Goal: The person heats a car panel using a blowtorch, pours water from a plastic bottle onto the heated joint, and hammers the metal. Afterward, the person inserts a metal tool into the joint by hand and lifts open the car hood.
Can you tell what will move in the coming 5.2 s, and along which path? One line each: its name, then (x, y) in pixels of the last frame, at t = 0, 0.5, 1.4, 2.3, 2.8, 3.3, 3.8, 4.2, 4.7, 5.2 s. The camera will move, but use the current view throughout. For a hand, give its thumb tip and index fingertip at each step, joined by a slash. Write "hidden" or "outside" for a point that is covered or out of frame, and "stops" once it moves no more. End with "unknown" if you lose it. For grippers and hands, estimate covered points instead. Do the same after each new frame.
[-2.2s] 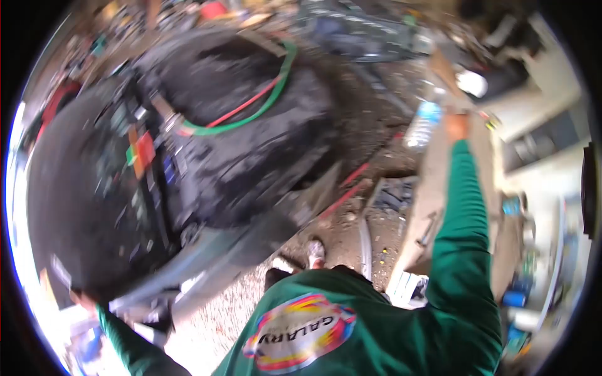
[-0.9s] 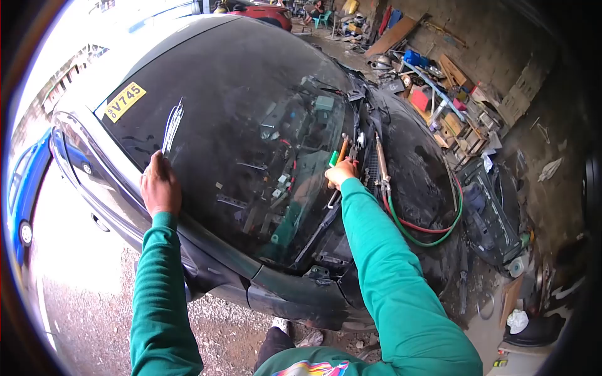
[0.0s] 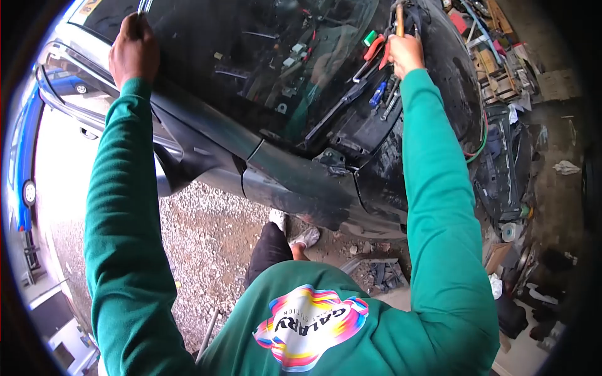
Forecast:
wooden-handled ball-peen hammer: (400, 23) (382, 197) (376, 184) (375, 147) (372, 150) (338, 177) (359, 235) (401, 241) (375, 243) (372, 212)
bundle of silver wire: (145, 7) hidden hidden hidden hidden hidden (205, 4) (344, 96) (339, 90) (340, 90)
left hand: (142, 19)/(139, 15) (143, 17)/(139, 14) (139, 16)/(143, 12) (140, 19)/(135, 14) (142, 17)/(136, 13) (141, 17)/(142, 17) (193, 42)/(193, 37) (308, 125)/(311, 105) stops
right hand: (388, 35)/(386, 37) (382, 221)/(386, 208) (381, 204)/(382, 186) (404, 153)/(383, 136) (396, 165)/(376, 138) (361, 201)/(350, 173) (362, 230)/(364, 204) (390, 246)/(398, 225) (360, 235)/(358, 214) (352, 215)/(353, 190)

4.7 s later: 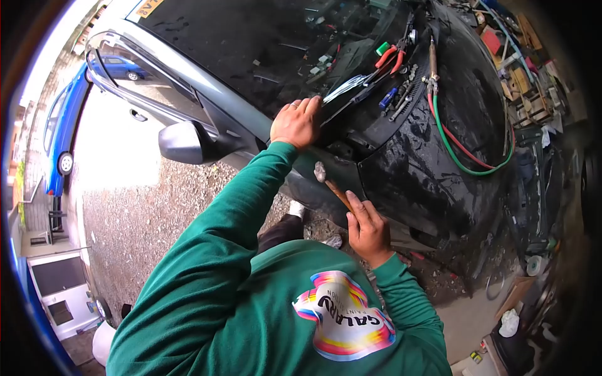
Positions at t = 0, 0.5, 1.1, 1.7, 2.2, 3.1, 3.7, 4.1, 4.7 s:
wooden-handled ball-peen hammer: (338, 193) (338, 174) (424, 102) (417, 98) stops
L-shaped metal socket wrench: (398, 99) (398, 99) (398, 99) (398, 97) (422, 83) (357, 125) (333, 147) (345, 135) (353, 131)
right hand: (352, 214)/(350, 191) (349, 198)/(348, 172) (417, 125)/(427, 100) (392, 110)/(394, 101) (433, 72)/(427, 75) (347, 125)/(348, 119) (335, 151)/(331, 147) (351, 134)/(343, 129) (352, 131)/(361, 122)

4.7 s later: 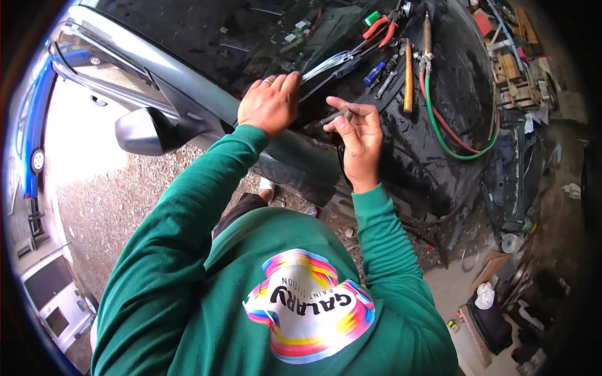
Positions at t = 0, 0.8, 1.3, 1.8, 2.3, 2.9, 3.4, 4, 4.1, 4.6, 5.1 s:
L-shaped metal socket wrench: (337, 116) (338, 114) (333, 106) (319, 138) (327, 130) (340, 125) (347, 119) (338, 125) (336, 126) (328, 132) (331, 131)
right hand: (336, 117)/(348, 105) (354, 97)/(330, 108) (323, 113)/(319, 106) (332, 138)/(323, 134) (322, 119)/(343, 114) (347, 115)/(337, 107) (359, 102)/(337, 110) (313, 142)/(319, 146) (325, 140)/(320, 133) (342, 120)/(332, 117) (320, 139)/(311, 133)

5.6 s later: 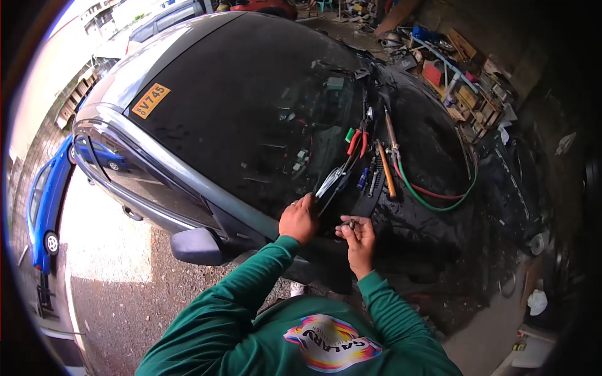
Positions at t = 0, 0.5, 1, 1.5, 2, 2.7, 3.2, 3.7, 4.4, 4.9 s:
bundle of silver wire: (329, 183) (341, 157) (341, 169) stops
left hand: (312, 209)/(311, 196) (332, 174)/(333, 159) (312, 218)/(313, 209) (309, 248)/(309, 233) (312, 252)/(309, 235) (319, 254)/(309, 239) (321, 255)/(310, 241) (317, 252)/(309, 239) (315, 241)/(310, 243) (311, 249)/(310, 242)
right hand: (345, 226)/(349, 218) (341, 223)/(341, 215) (346, 224)/(345, 217) (347, 221)/(347, 213) (341, 217)/(337, 211) (343, 223)/(337, 220) (339, 224)/(343, 216) (344, 225)/(342, 215) (342, 227)/(332, 226) (345, 222)/(340, 212)

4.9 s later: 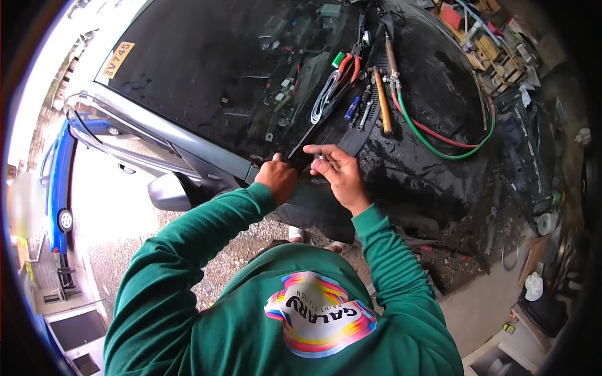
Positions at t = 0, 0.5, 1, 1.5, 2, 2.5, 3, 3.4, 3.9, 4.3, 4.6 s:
wooden-handled ball-peen hammer: (382, 100) (382, 100) (382, 100) (378, 82) (384, 89) (362, 186) (360, 207) (329, 189) (324, 187) (320, 175) (324, 186)
L-shaped metal socket wrench: (319, 158) (310, 150) (357, 126) (354, 119) stops
right hand: (314, 161)/(308, 148) (303, 153)/(299, 148) (360, 128)/(352, 126) (367, 111)/(370, 92) (384, 106)/(392, 99) (352, 219)/(358, 208) (344, 231)/(353, 213) (331, 220)/(332, 191) (332, 215)/(323, 187) (329, 210)/(320, 181) (335, 216)/(325, 188)

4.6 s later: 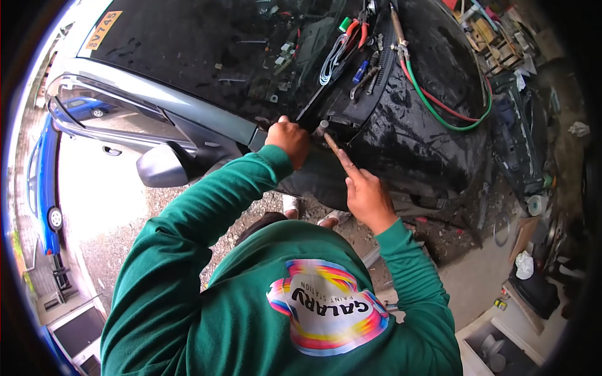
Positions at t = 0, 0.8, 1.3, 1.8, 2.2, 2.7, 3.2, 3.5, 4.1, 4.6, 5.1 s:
wooden-handled ball-peen hammer: (336, 150) (350, 137) (365, 124) (379, 123) (369, 118) (377, 113) (364, 119) (346, 118) (351, 123) (350, 136) (342, 121)
left hand: (296, 153)/(292, 148) (296, 162)/(291, 148) (292, 157)/(291, 137) (311, 154)/(317, 142) (299, 138)/(306, 121) (303, 123)/(314, 106) (300, 117)/(309, 101) stops
right hand: (351, 181)/(342, 150) (356, 174)/(355, 141) (369, 158)/(372, 122) (382, 151)/(384, 121) (373, 146)/(374, 118) (383, 139)/(382, 110) (382, 153)/(376, 118) (373, 155)/(355, 124) (378, 159)/(362, 129) (379, 167)/(359, 141) (373, 154)/(352, 127)

